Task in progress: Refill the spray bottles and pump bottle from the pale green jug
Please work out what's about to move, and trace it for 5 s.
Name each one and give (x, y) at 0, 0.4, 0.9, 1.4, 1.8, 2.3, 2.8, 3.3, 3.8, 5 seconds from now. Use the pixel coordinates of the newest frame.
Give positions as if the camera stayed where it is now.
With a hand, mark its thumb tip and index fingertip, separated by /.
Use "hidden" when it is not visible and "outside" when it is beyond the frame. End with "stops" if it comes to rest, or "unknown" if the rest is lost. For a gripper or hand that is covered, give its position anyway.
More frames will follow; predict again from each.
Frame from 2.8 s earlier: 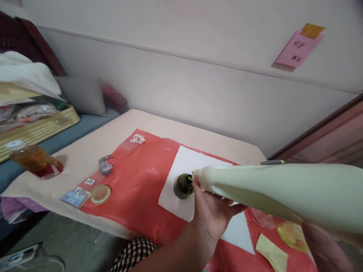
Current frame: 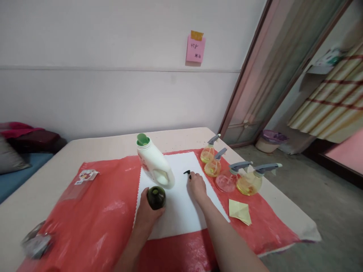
dark green pump bottle: (159, 198) (166, 197) (175, 201) (175, 200) (172, 197) (179, 201) (207, 216) (274, 212) stops
black pump head with tube: (189, 175) (203, 158) (201, 163) (181, 185) (179, 182) (184, 183) (223, 199) (294, 205) (294, 202) (294, 202)
right hand: (186, 175)/(189, 172) (200, 162)/(201, 157) (198, 170)/(198, 160) (176, 195)/(178, 188) (174, 195)/(175, 188) (175, 198)/(181, 188) (206, 220)/(213, 198) (268, 205)/(279, 201) (276, 226)/(279, 215) unknown

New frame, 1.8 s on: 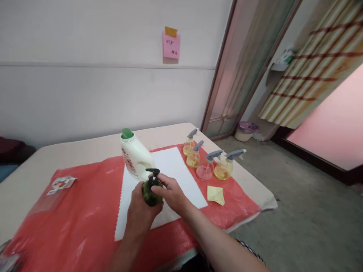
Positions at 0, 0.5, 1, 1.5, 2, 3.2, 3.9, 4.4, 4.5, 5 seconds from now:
dark green pump bottle: (152, 192) (158, 194) (184, 203) (242, 191) stops
black pump head with tube: (153, 177) (161, 177) (194, 186) (254, 183) stops
left hand: (160, 198)/(150, 184) (166, 200)/(154, 183) (180, 215)/(159, 181) (162, 202)/(149, 182) (158, 205)/(153, 190) (155, 198)/(152, 197) (154, 190)/(145, 182) (150, 193)/(129, 176) stops
right hand: (150, 189)/(152, 183) (152, 192)/(159, 182) (181, 208)/(188, 187) (236, 186)/(245, 182) (239, 202)/(243, 193) unknown

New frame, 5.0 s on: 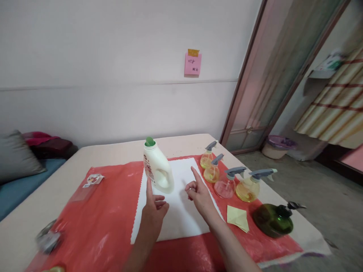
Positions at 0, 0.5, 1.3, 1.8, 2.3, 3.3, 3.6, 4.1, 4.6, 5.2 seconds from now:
pale green jug: (158, 167) (157, 166) (177, 198) (170, 192) (169, 198) (169, 204) stops
dark green pump bottle: (273, 221) (273, 221) (273, 221) (273, 221) (272, 217) (206, 244) (217, 210) (208, 172) (205, 162) (203, 157)
black pump head with tube: (289, 209) (289, 209) (289, 209) (289, 209) (284, 206) (177, 221) (110, 197) (108, 199) (112, 198) (111, 198)
left hand: (166, 200)/(149, 182) (162, 188)/(151, 181) (170, 222)/(173, 213) (161, 203)/(154, 188) (153, 204)/(150, 181) (193, 238)/(186, 215) (120, 192)/(118, 190) (119, 194)/(116, 193) (122, 193)/(120, 191) (121, 194)/(119, 194)
right hand: (188, 191)/(190, 168) (168, 189)/(169, 170) (204, 180)/(201, 178) (257, 193)/(253, 188) (263, 218)/(291, 214) (200, 257)/(208, 227) (209, 226)/(222, 193) (211, 183)/(206, 159) (210, 172)/(200, 151) (214, 164)/(196, 149)

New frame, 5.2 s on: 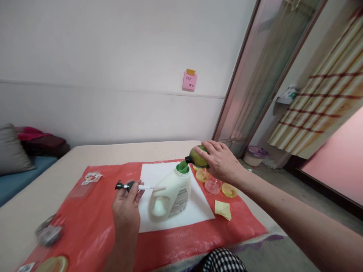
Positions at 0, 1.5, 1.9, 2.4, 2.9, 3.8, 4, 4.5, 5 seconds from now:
dark green pump bottle: (200, 156) (199, 150) (196, 148) (189, 145) (185, 151) (202, 193) (191, 209) (181, 217) (171, 213)
black pump head with tube: (126, 186) (127, 185) (127, 185) (126, 185) (125, 185) (127, 186) (135, 187) (151, 190) (160, 192)
left hand: (136, 182)/(133, 183) (137, 182)/(134, 182) (136, 182)/(133, 182) (136, 181)/(133, 181) (135, 181)/(132, 182) (135, 183)/(132, 183) (145, 185)/(141, 182) (160, 192)/(156, 187) (179, 223)/(160, 185)
right hand: (209, 161)/(195, 149) (208, 153)/(190, 149) (203, 151)/(187, 149) (198, 151)/(178, 156) (184, 159)/(176, 165) (209, 200)/(200, 173) (201, 224)/(189, 192) (188, 232)/(180, 198) (165, 224)/(178, 199)

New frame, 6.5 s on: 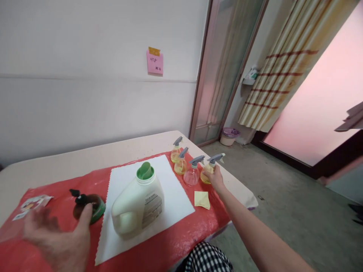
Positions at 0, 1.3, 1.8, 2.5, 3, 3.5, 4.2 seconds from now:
large yellow spray bottle: (208, 174) outside (131, 252) (104, 217) (103, 200) (107, 191) (110, 182)
grey spray trigger head with tube: (216, 159) (145, 191) (174, 171) (218, 148) (225, 144) (236, 143) (233, 142)
right hand: (205, 166)/(207, 163) (170, 188)/(151, 198) (173, 181)/(151, 195) (218, 145)/(200, 146) (220, 142)/(207, 143) (225, 141)/(212, 142) (221, 142)/(210, 142)

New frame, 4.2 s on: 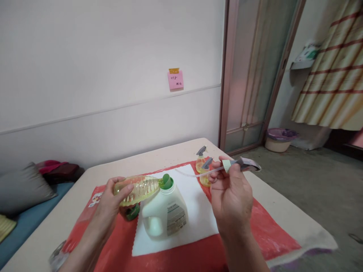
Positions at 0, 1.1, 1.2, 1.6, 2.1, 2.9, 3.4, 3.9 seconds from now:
large yellow spray bottle: (137, 190) (139, 184) (139, 182) (145, 173) (145, 172) (133, 199) (146, 210) (143, 217)
grey spray trigger head with tube: (239, 164) (240, 165) (240, 165) (240, 163) (238, 163) (201, 168) (173, 185) (180, 185)
left hand: (134, 183)/(124, 179) (138, 175)/(127, 170) (140, 174)/(129, 168) (151, 169)/(138, 161) (151, 171)/(142, 157) (123, 193)/(124, 189) (124, 203)/(138, 195) (138, 230)/(132, 208)
right hand: (234, 160)/(224, 159) (234, 161)/(223, 159) (234, 161)/(222, 159) (235, 160)/(224, 159) (232, 160)/(221, 159) (194, 166)/(191, 166) (164, 194)/(157, 185) (168, 190)/(168, 182)

